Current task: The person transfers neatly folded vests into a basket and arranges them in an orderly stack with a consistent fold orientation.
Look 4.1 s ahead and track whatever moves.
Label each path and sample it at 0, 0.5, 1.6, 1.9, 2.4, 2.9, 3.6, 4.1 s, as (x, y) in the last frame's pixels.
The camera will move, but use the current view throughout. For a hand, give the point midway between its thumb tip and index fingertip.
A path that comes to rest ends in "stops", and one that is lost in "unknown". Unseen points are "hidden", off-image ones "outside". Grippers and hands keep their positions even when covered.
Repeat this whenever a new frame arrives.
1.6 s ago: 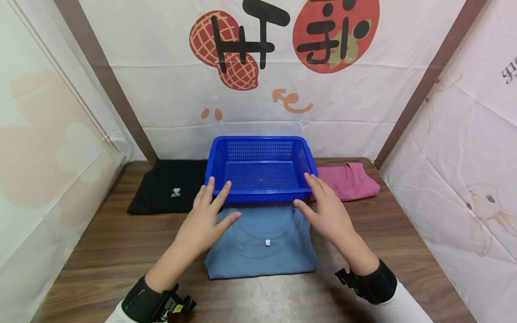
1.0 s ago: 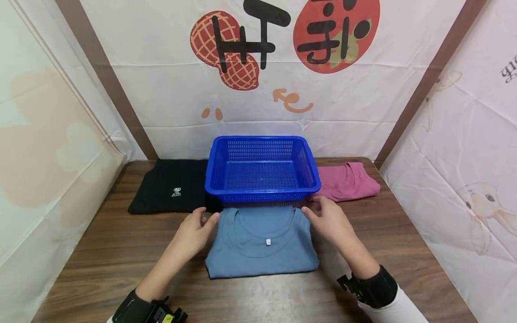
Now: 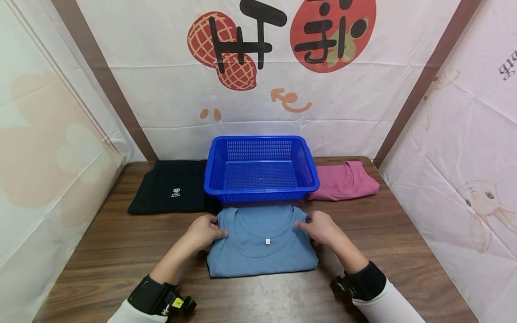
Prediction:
folded light blue vest: (262, 241) (262, 241) (262, 242) (262, 241) (263, 240) (264, 234) (265, 220) (265, 209)
left hand: (211, 227) (211, 232) (215, 227) (213, 224) (212, 221) (214, 214) (213, 200) (213, 189)
right hand: (291, 220) (289, 230) (285, 226) (285, 224) (289, 221) (291, 215) (293, 202) (292, 193)

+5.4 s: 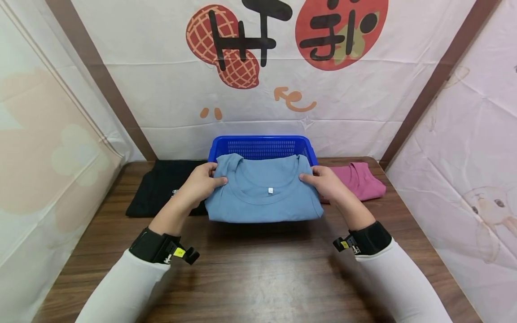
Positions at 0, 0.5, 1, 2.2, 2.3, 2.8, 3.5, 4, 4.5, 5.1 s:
folded light blue vest: (264, 189) (263, 183) (263, 178) (263, 168) (263, 167) (262, 170) (262, 172) (262, 173) stops
left hand: (214, 172) (214, 165) (214, 160) (214, 150) (215, 151) (219, 152) (223, 155) (223, 157) stops
right hand: (290, 175) (288, 169) (287, 165) (285, 156) (284, 156) (283, 159) (280, 164) (278, 167) stops

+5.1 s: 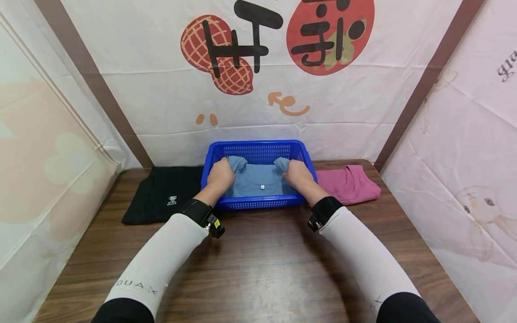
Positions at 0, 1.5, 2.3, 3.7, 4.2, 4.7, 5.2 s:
left hand: (218, 165) (218, 167) (223, 169) (303, 191) (321, 218) (317, 219) (316, 214)
right hand: (275, 172) (273, 175) (274, 164) (315, 160) (328, 170) (328, 182) (327, 189)

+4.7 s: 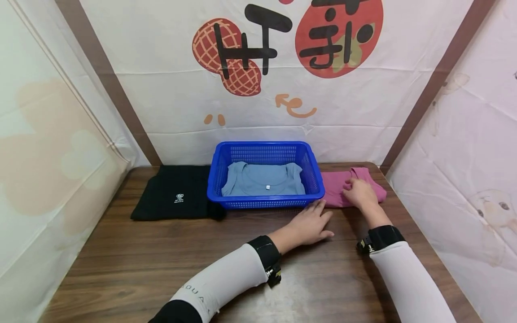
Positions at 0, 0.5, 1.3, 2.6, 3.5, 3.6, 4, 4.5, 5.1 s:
folded pink vest: (349, 188) (350, 189) (350, 195) (350, 208) (350, 216) (350, 217) (349, 220) (347, 223) (344, 226)
left hand: (322, 221) (321, 216) (322, 224) (316, 240) (313, 251) (313, 253) (312, 256) (310, 260) (303, 264)
right hand: (334, 185) (333, 192) (335, 199) (340, 213) (339, 222) (339, 223) (339, 226) (338, 229) (334, 231)

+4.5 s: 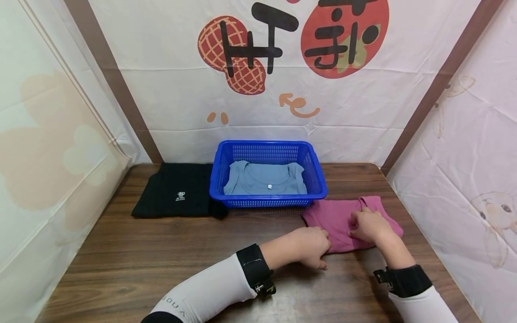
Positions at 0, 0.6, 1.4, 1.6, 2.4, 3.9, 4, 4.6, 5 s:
folded pink vest: (350, 223) (347, 226) (341, 229) (339, 230) (331, 231) (316, 235) (314, 235) (309, 237) (306, 236)
left hand: (312, 260) (306, 264) (298, 267) (296, 266) (294, 263) (276, 254) (275, 254) (270, 253) (266, 253)
right hand: (340, 230) (336, 231) (330, 235) (328, 235) (321, 238) (305, 242) (304, 242) (299, 244) (296, 243)

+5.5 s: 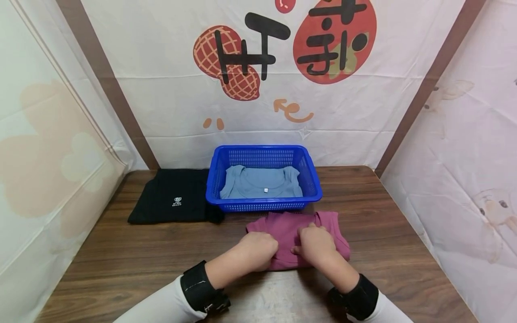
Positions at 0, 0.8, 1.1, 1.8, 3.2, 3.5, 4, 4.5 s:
folded pink vest: (296, 240) (286, 241) (282, 241) (271, 241) stops
left hand: (257, 256) (245, 258) (241, 257) (231, 255) (224, 243) (226, 242) (229, 240) (231, 240)
right hand: (287, 247) (276, 248) (272, 247) (265, 248) (298, 240) stops

